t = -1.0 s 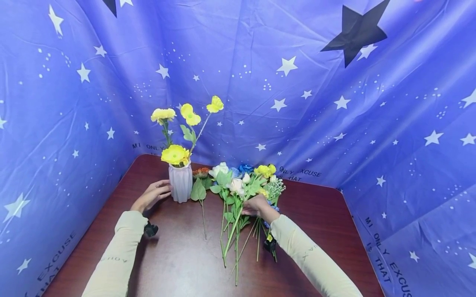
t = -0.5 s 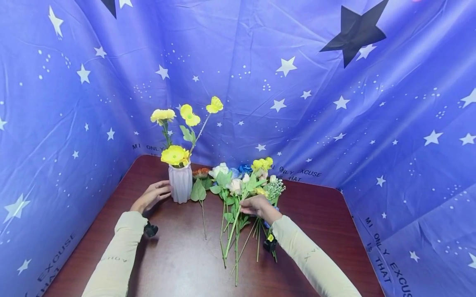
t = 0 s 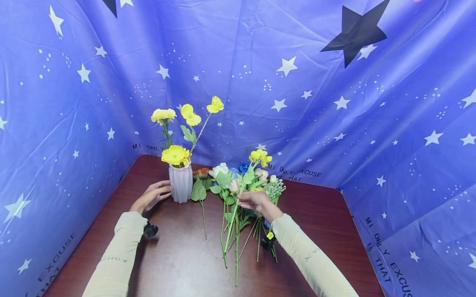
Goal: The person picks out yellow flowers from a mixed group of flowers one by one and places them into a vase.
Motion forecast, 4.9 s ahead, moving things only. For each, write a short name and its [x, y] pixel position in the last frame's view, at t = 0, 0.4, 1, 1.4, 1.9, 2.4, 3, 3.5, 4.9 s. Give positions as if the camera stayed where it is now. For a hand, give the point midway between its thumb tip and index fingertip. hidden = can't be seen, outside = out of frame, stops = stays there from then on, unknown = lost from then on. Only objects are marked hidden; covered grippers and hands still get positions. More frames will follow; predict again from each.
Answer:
yellow poppy stem with several blooms: [247, 179] [247, 180] [247, 181] [244, 179] [241, 175] [241, 166] [256, 141] [252, 131] [251, 116]
right hand: [246, 196] [246, 198] [246, 205] [244, 206] [244, 203] [247, 194] [260, 167] [250, 158] [236, 138]

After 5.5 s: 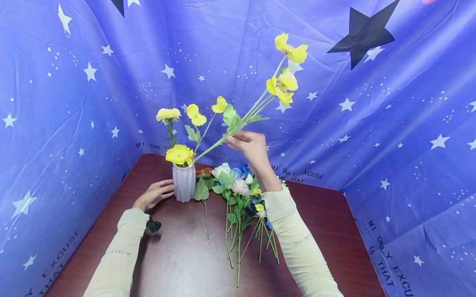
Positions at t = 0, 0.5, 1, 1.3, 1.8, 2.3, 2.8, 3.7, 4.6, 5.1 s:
yellow poppy stem with several blooms: [249, 114] [236, 114] [223, 114] [215, 118] [209, 124] [206, 127] [201, 130] [201, 133] stops
right hand: [234, 136] [223, 139] [214, 139] [210, 144] [205, 148] [203, 152] [200, 157] [199, 161] [202, 150] [202, 153]

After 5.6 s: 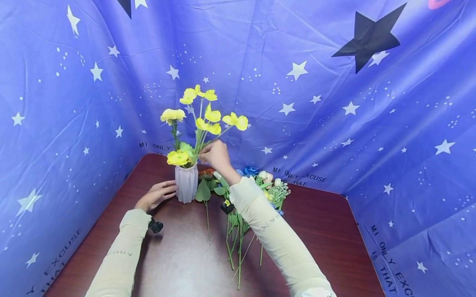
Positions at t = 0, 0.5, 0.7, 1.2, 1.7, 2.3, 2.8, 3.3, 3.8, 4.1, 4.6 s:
right hand: [204, 156] [203, 158] [203, 158] [203, 158] [219, 156] [252, 158] [272, 170] [267, 201] [254, 224] [252, 233] [249, 237]

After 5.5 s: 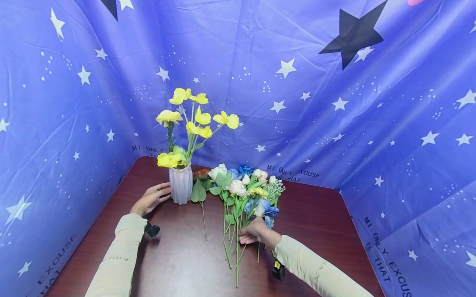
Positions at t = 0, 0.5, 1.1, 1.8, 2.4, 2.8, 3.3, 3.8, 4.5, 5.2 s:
pale yellow carnation: [253, 205] [252, 204] [245, 202] [237, 189] [227, 177] [221, 169] [219, 153] [212, 135] [200, 135] [194, 141]
right hand: [245, 236] [246, 236] [246, 233] [238, 215] [228, 197] [226, 193] [224, 178] [214, 162] [197, 155] [193, 158]

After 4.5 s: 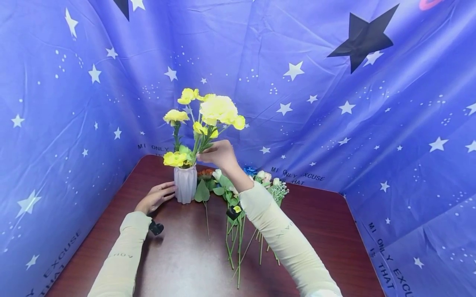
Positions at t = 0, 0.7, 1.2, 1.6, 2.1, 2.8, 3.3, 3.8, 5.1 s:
pale yellow carnation: [207, 135] [200, 141] [198, 149] [198, 145] [196, 142] [193, 145] [192, 152] [191, 152] [187, 155]
right hand: [203, 155] [199, 158] [198, 165] [195, 159] [196, 160] [194, 161] [193, 165] stops

